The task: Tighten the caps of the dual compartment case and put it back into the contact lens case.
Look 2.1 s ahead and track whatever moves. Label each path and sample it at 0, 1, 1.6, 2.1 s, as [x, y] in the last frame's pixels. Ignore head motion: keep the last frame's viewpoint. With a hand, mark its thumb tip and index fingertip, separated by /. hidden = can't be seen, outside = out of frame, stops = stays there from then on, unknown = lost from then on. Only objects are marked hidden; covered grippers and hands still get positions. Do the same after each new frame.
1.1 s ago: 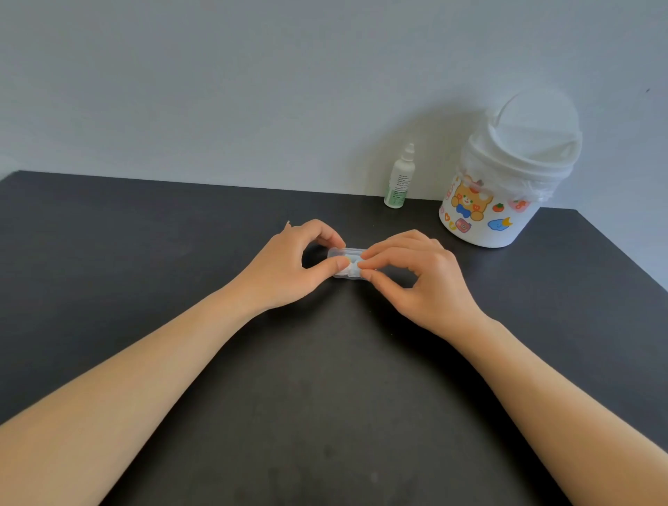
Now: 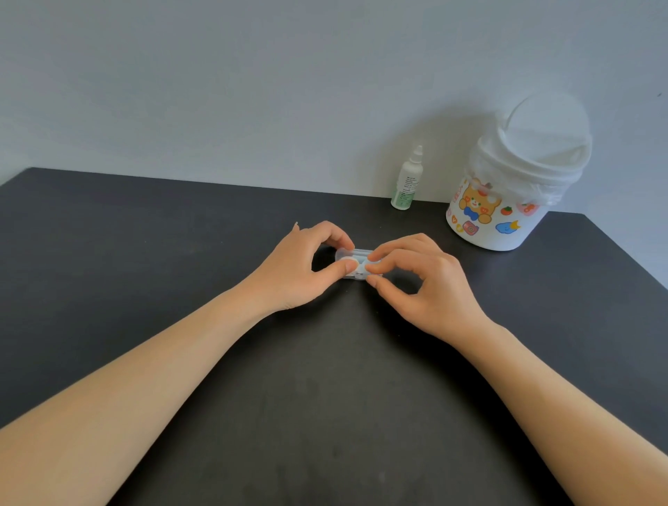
clear plastic contact lens case: [359, 264] [379, 220] [359, 199] [357, 200]
left hand: [353, 258]/[351, 244] [333, 251]/[337, 233] stops
right hand: [374, 280]/[373, 273] [373, 230]/[382, 208] [357, 205]/[365, 187] [355, 205]/[365, 191]

